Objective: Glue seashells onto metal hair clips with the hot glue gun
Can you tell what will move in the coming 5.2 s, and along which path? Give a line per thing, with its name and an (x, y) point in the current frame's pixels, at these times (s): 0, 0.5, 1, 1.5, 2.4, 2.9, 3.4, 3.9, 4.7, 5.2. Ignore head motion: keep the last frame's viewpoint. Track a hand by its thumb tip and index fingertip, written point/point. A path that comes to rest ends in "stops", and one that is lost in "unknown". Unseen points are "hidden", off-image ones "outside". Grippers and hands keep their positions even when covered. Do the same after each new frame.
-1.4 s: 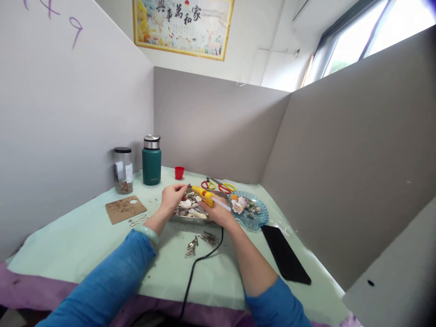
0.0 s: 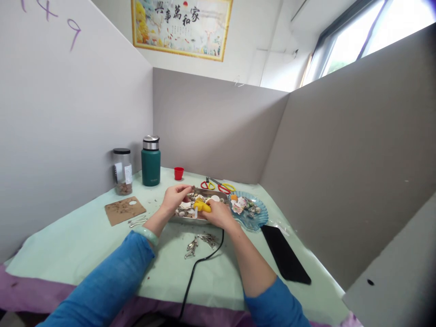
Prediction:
metal hair clip with small shell: (193, 188) (196, 188) (199, 190) (198, 187) (196, 189) (201, 190) stops
left hand: (193, 187)/(193, 188) (196, 188)/(197, 188) (199, 190)/(201, 190) (196, 187)/(196, 187) (196, 190)/(197, 190) (198, 191)/(197, 193) (201, 194)/(199, 196) stops
right hand: (201, 212)/(206, 207) (200, 200)/(203, 199) (198, 194)/(197, 195) (206, 191)/(204, 192) (199, 193)/(196, 192) (208, 192)/(207, 188) (206, 194)/(205, 192) (205, 197)/(204, 194) (205, 196)/(204, 194) (207, 196)/(206, 198)

